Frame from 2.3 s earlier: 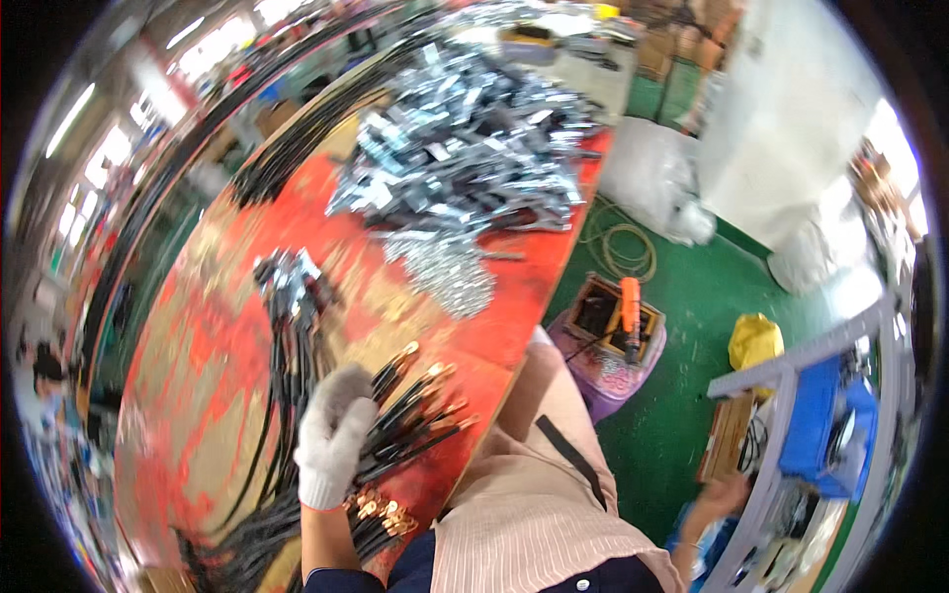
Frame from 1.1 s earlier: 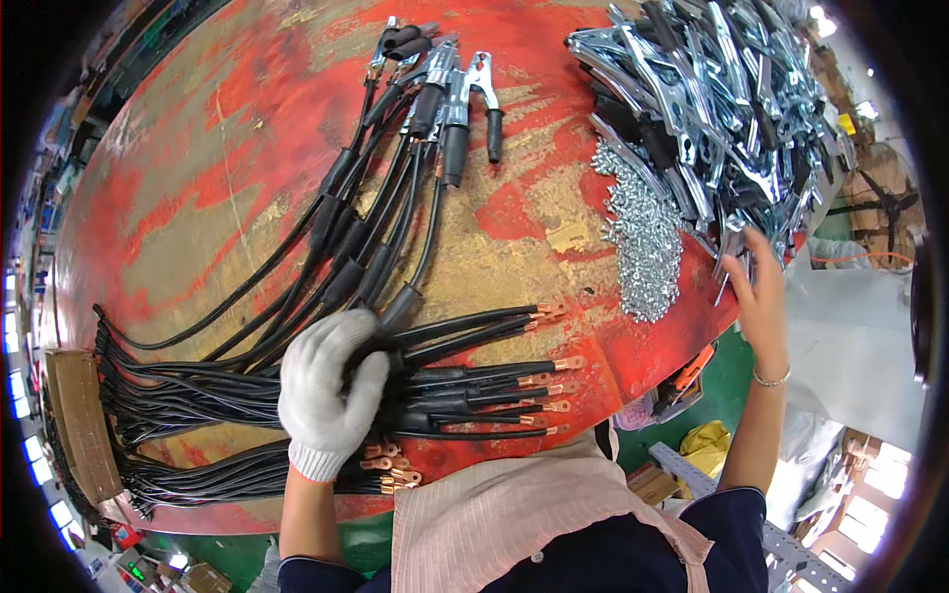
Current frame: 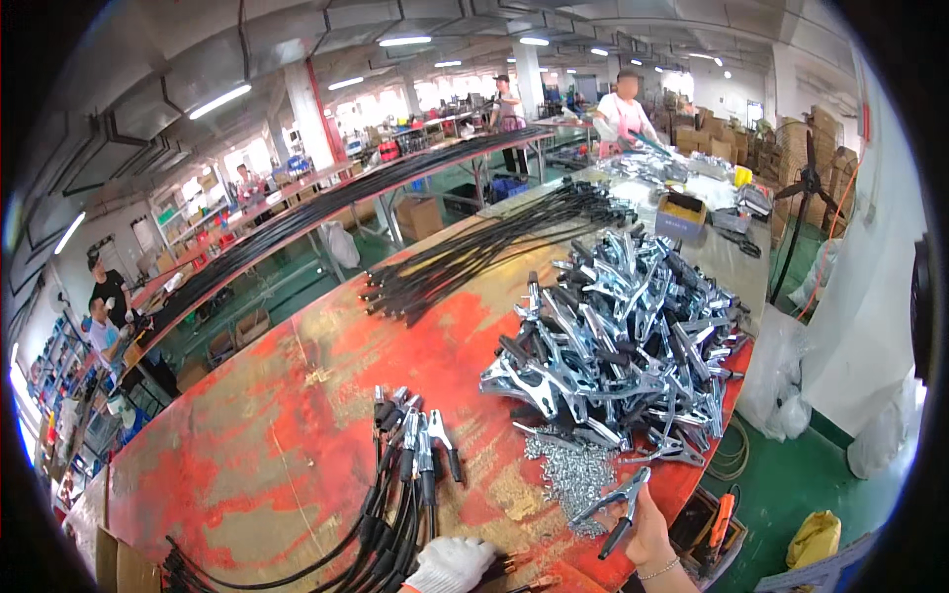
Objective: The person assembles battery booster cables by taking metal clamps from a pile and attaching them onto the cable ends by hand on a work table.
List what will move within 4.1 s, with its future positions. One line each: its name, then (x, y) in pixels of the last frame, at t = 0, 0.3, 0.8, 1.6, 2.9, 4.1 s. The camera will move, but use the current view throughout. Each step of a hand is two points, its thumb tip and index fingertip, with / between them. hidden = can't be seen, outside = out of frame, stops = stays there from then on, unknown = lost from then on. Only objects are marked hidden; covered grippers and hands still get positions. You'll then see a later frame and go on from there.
metal clamp with black grip: (623, 504) (606, 507) (608, 512) (616, 512) (607, 519) (569, 528)
black cable with copper lug: hidden hidden hidden (473, 548) (502, 534) (516, 545)
left hand: (491, 562)/(483, 556) (497, 554)/(491, 550) (496, 559)/(487, 549) (482, 553)/(477, 542) (507, 540)/(508, 535) (526, 547)/(518, 553)
right hand: (645, 484)/(625, 485) (624, 490)/(607, 485) (628, 493)/(610, 494) (634, 496)/(616, 495) (631, 504)/(616, 498) (580, 523)/(579, 503)

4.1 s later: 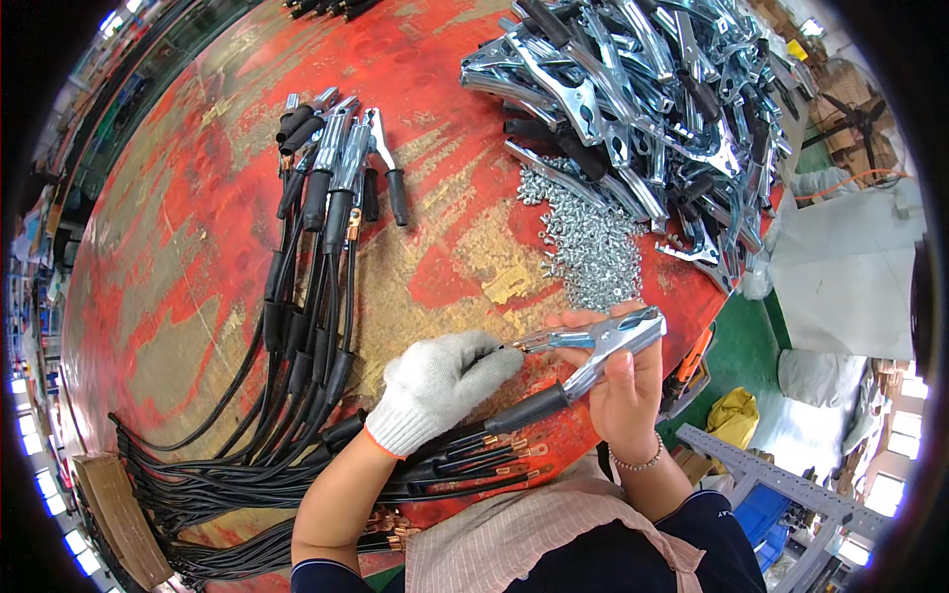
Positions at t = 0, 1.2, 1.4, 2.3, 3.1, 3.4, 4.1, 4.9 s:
metal clamp with black grip: (596, 350) (567, 259) (557, 254) (555, 323) (577, 330) (541, 279) (488, 222) (507, 232)
black cable with copper lug: (497, 351) hidden hidden hidden hidden (503, 279) hidden hidden
left hand: (515, 361)/(496, 360) (518, 303)/(518, 292) (510, 302)/(511, 292) (506, 356)/(504, 330) (509, 351)/(510, 302) (484, 313)/(485, 276) (472, 273)/(483, 252) (483, 281)/(490, 252)
right hand: (622, 351)/(611, 306) (575, 259)/(577, 248) (563, 240)/(566, 232) (520, 304)/(511, 300) (554, 300)/(537, 305) (556, 329)/(553, 316) (577, 329)/(576, 315) (579, 323)/(583, 311)

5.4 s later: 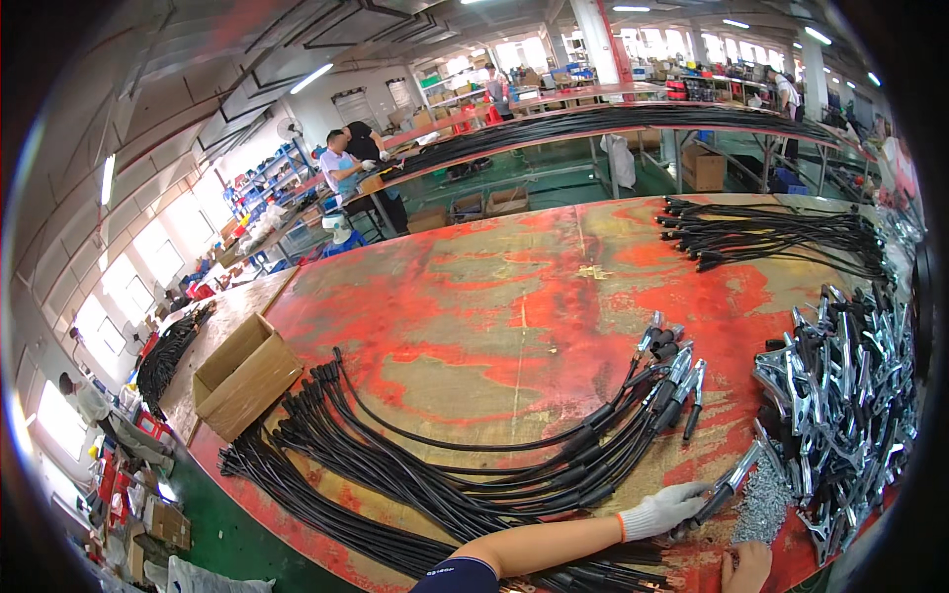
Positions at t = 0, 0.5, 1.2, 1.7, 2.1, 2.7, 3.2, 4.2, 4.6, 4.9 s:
metal clamp with black grip: (733, 477) (738, 493) (721, 488) (733, 511) (732, 506) (715, 508) (709, 503) (725, 493) (736, 488) (735, 488)
left hand: (700, 501)/(708, 491) (704, 514)/(716, 505) (694, 503)/(701, 503) (690, 521)/(699, 510) (695, 520)/(701, 511) (681, 521)/(691, 512) (680, 514)/(689, 508) (691, 512)/(697, 502) (700, 507)/(709, 490) (701, 506)/(710, 489)
right hand: (727, 555)/(738, 549) (727, 562)/(735, 552) (706, 562)/(713, 555) (707, 523)/(717, 515) (705, 517)/(713, 509) (695, 514)/(706, 507) (692, 525)/(707, 515) (699, 509)/(710, 504) (707, 507)/(717, 504) (710, 508)/(718, 504)

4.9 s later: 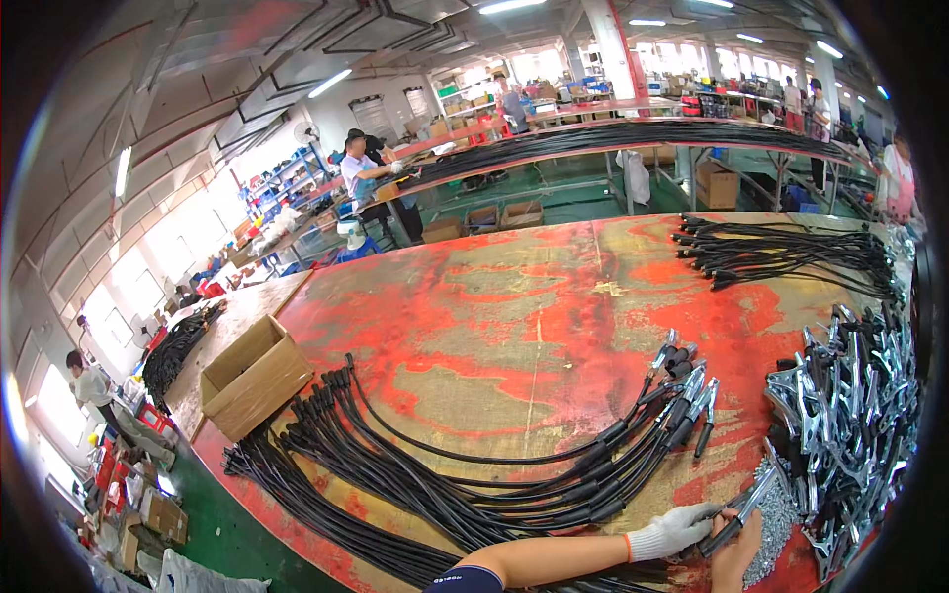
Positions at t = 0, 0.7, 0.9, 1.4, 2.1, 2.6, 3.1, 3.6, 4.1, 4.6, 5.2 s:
metal clamp with black grip: (746, 506) (747, 508) (747, 508) (749, 508) (744, 520) (738, 514) (725, 450) (706, 430) (710, 424) stops
black cable with copper lug: hidden hidden hidden hidden hidden (699, 521) (690, 472) (671, 456) (664, 481) stops
metal clamp with black grip: hidden hidden hidden hidden hidden hidden hidden (837, 397) (826, 486) (776, 568) (785, 550)
left hand: (712, 522)/(722, 506) (711, 525)/(720, 510) (710, 526)/(718, 511) (711, 525)/(721, 508) (712, 529)/(720, 518) (698, 529)/(707, 516) (690, 484)/(694, 447) (665, 478)/(680, 458) (658, 521)/(664, 513) (642, 553)/(638, 549) (659, 534)/(643, 553)
right hand: (720, 524)/(728, 520) (721, 523)/(729, 519) (722, 523)/(729, 519) (721, 523)/(729, 517) (718, 528)/(726, 520) (708, 535)/(719, 520) (784, 480)/(797, 460) (826, 409)/(835, 398) (834, 506)/(836, 484) (784, 577)/(787, 555) (784, 572)/(783, 555)

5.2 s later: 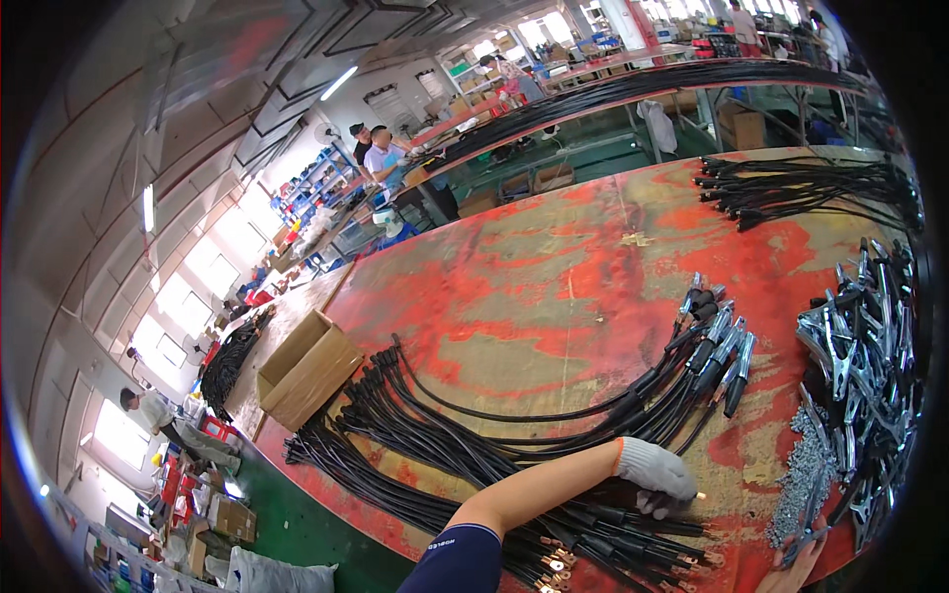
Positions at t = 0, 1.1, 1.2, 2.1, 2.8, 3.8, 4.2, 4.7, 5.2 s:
metal clamp with black grip: (820, 511) (782, 522) (781, 521) (762, 528) (758, 477) (780, 486) (785, 494) (779, 468) (777, 470)
black cable with copper lug: (685, 497) (720, 488) (721, 492) (717, 502) hidden hidden hidden hidden hidden
left hand: (691, 489)/(676, 509) (712, 493)/(711, 490) (713, 496)/(712, 493) (719, 508)/(706, 507) (729, 478)/(733, 480) (744, 484)/(751, 477) (743, 484)/(753, 458) (743, 474)/(752, 460) (743, 475)/(756, 460)
right hand: (816, 538)/(818, 518) (801, 528)/(807, 504) (799, 527)/(804, 503) (767, 536)/(778, 510) (775, 484)/(783, 477) (773, 483)/(781, 475) (786, 484)/(787, 482) (786, 513)/(793, 501) (785, 513)/(791, 505)

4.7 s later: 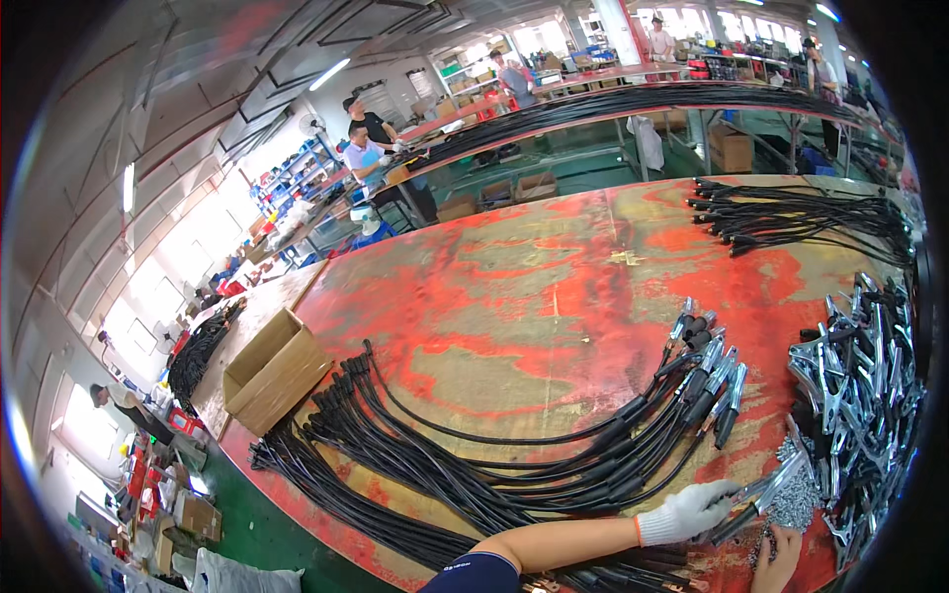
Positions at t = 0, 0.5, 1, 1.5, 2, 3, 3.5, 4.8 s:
right hand: (766, 539)/(774, 527) (766, 539)/(772, 531) (769, 536)/(775, 530) (768, 535)/(775, 531) (741, 546)/(753, 540) (730, 507)/(740, 499) stops

